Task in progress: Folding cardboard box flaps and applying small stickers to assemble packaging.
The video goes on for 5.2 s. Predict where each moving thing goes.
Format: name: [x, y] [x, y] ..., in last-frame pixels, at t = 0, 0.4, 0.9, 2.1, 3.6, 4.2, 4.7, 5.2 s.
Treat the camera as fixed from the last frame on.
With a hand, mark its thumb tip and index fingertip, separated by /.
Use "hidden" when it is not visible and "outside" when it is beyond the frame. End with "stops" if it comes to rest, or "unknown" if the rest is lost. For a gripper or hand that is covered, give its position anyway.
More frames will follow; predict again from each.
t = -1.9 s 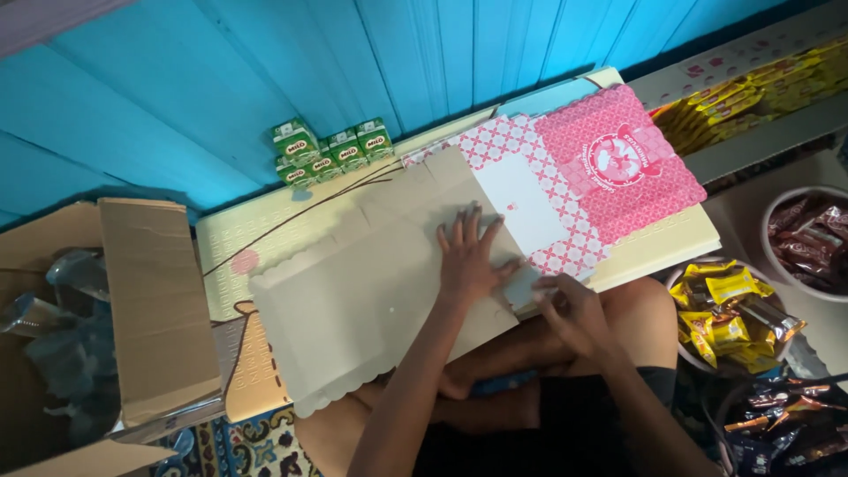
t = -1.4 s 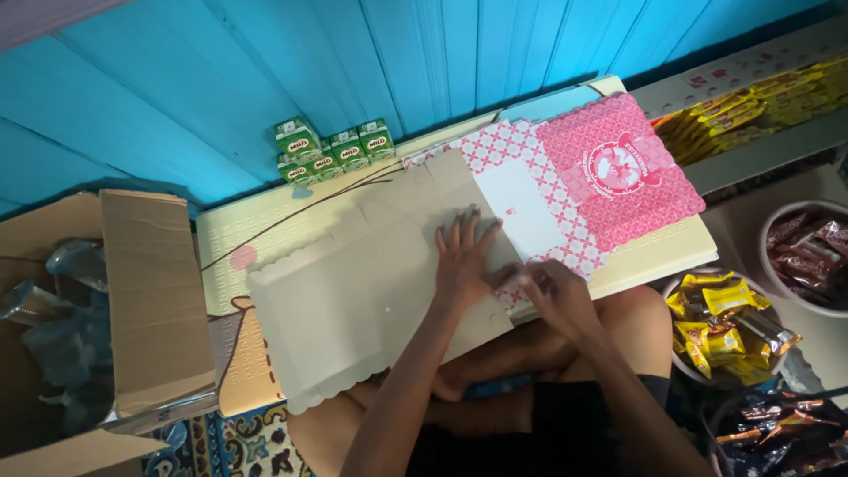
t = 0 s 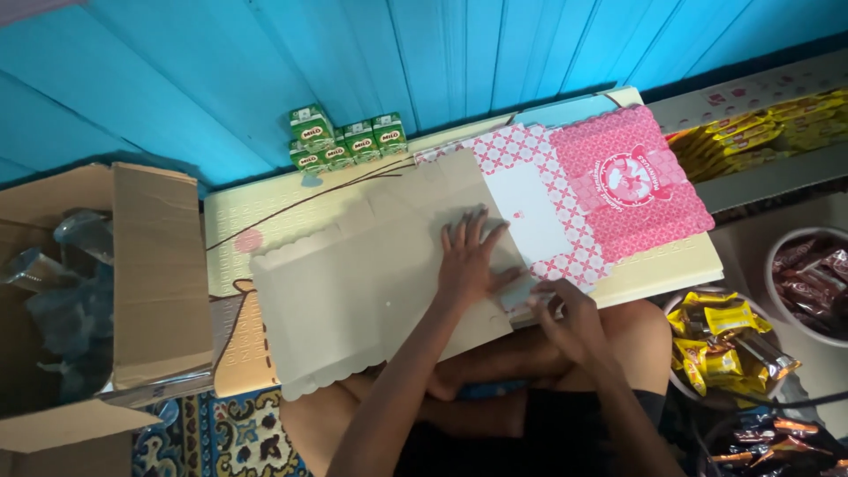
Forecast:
left hand: [521, 273]/[507, 224] [522, 274]/[508, 224] [507, 276]/[502, 232] [485, 289]/[489, 235] [526, 275]/[495, 212] [504, 288]/[480, 231] [486, 293]/[474, 246] [492, 311]/[473, 301]
right hand: [537, 305]/[534, 290] [533, 298]/[535, 287] [523, 276]/[529, 272] [509, 273]/[506, 266] [526, 318]/[523, 300] [523, 319]/[525, 305] [524, 296]/[522, 280] [515, 292]/[516, 286]

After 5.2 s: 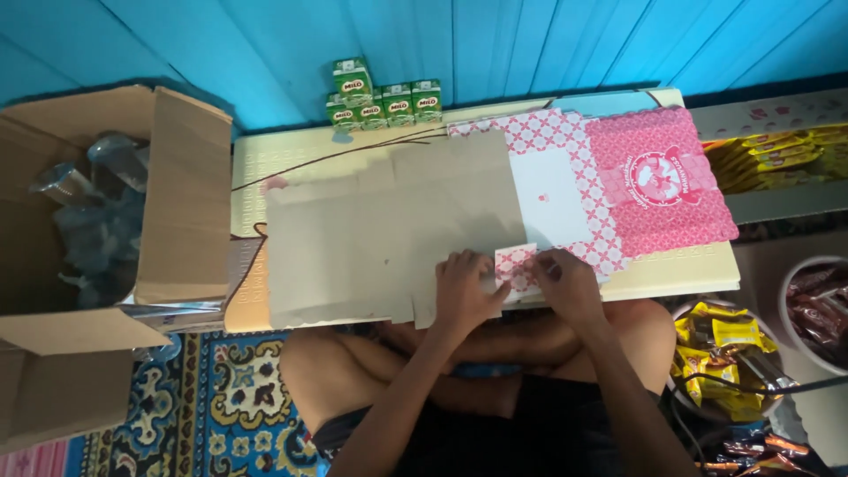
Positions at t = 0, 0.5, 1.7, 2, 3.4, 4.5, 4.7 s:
left hand: [508, 284]/[491, 272] [506, 272]/[487, 273] [502, 273]/[488, 272] [501, 273]/[487, 272] [500, 272]/[485, 273] [499, 297]/[492, 291] [500, 282]/[486, 256]
right hand: [534, 268]/[535, 263] [527, 273]/[535, 268] [529, 278]/[535, 271] [525, 277]/[531, 271] [531, 273]/[534, 266] [539, 289]/[529, 277] [529, 275]/[528, 264]

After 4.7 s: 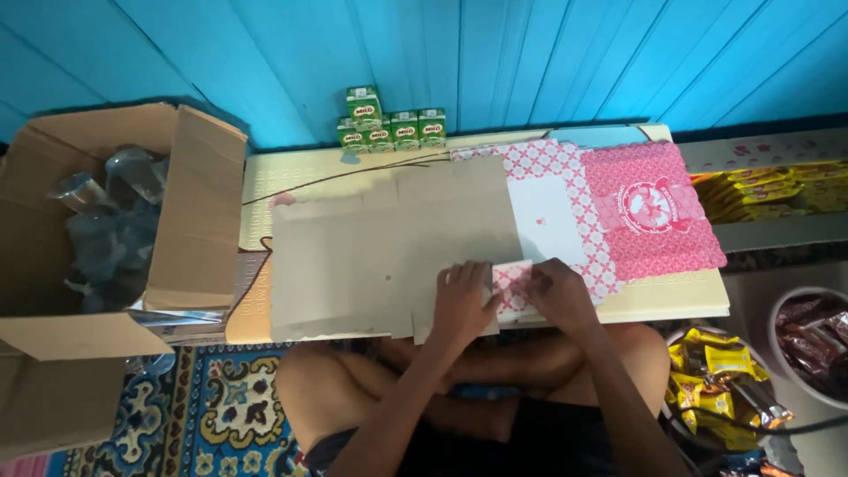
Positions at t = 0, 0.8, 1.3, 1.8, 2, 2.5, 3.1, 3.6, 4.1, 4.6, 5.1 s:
flat grey cardboard box blank with pink patterned underside: [395, 252] [394, 246] [398, 246] [396, 247] [395, 246] [393, 245] [394, 247] [401, 254] [430, 249] [451, 242] [446, 238]
left hand: [502, 294]/[488, 269] [504, 305]/[486, 253] [497, 289]/[478, 250] [494, 288]/[479, 249] [494, 288]/[478, 248] [492, 290]/[478, 250] [492, 288]/[478, 251] [458, 354]/[438, 307] [450, 334]/[450, 305] [476, 337]/[475, 306] [485, 333]/[491, 308]
right hand: [529, 289]/[529, 279] [523, 300]/[525, 281] [521, 284]/[530, 272] [522, 288]/[529, 274] [514, 289]/[527, 271] [518, 289]/[527, 271] [522, 291]/[525, 269] [530, 294]/[532, 280] [568, 281]/[568, 272] [597, 286]/[607, 243] [544, 330]/[535, 299]

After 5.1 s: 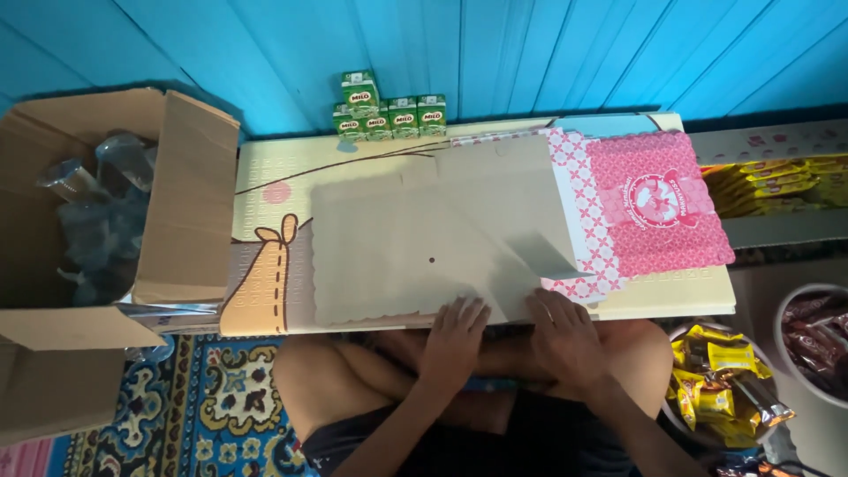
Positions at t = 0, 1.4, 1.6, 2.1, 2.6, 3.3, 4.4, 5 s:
left hand: [479, 331]/[486, 305] [471, 317]/[450, 265] [460, 321]/[447, 266] stops
right hand: [539, 328]/[530, 297] [522, 306]/[514, 282] [524, 308]/[516, 277] [513, 313]/[500, 284] [499, 314]/[487, 282] [484, 319]/[473, 289] [470, 312]/[457, 290] [474, 319]/[463, 292]

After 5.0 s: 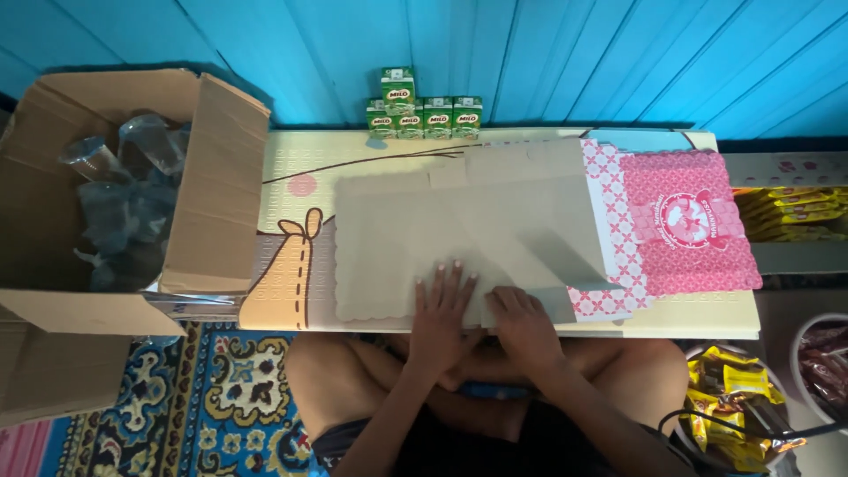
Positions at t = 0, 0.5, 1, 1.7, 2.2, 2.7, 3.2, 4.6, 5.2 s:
flat grey cardboard box blank with pink patterned underside: [468, 235] [467, 233] [470, 234] [470, 235] [472, 235] [471, 235] [471, 235] [498, 260] [495, 261]
left hand: [484, 327]/[475, 275] [494, 326]/[476, 275] [495, 329]/[478, 275] [495, 326]/[478, 274] [495, 328]/[478, 274] [497, 326]/[479, 274] [499, 326]/[479, 274] [539, 332]/[534, 294] [603, 247]/[583, 200]
right hand: [497, 328]/[489, 300] [525, 322]/[505, 298] [540, 320]/[525, 295] [546, 328]/[537, 293] [558, 323]/[544, 293] [564, 317]/[547, 293] [547, 325]/[544, 296] [612, 291]/[653, 261] [604, 307]/[604, 306]

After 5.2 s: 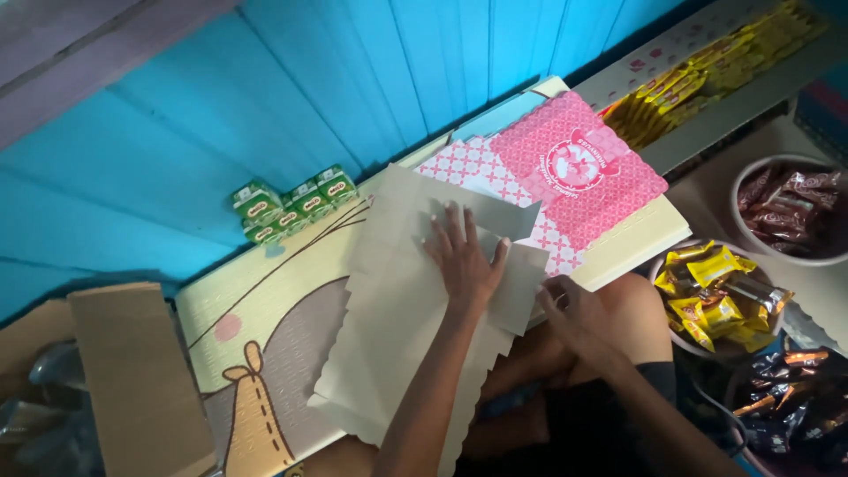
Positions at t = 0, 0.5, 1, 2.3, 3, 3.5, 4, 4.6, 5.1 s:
left hand: [506, 243]/[468, 211] [509, 245]/[466, 211] [508, 245]/[464, 210] [495, 259]/[461, 225] [494, 276]/[459, 241] [493, 280]/[458, 245] [492, 285]/[453, 248] [493, 288]/[454, 251] [486, 300]/[447, 264]
right hand: [542, 292]/[544, 289] [512, 287]/[513, 286] [517, 296]/[517, 288] [483, 299]/[488, 301] [491, 298]/[492, 310] [506, 308]/[505, 317] [500, 304]/[499, 316] [501, 308]/[503, 323] [512, 312]/[512, 321]

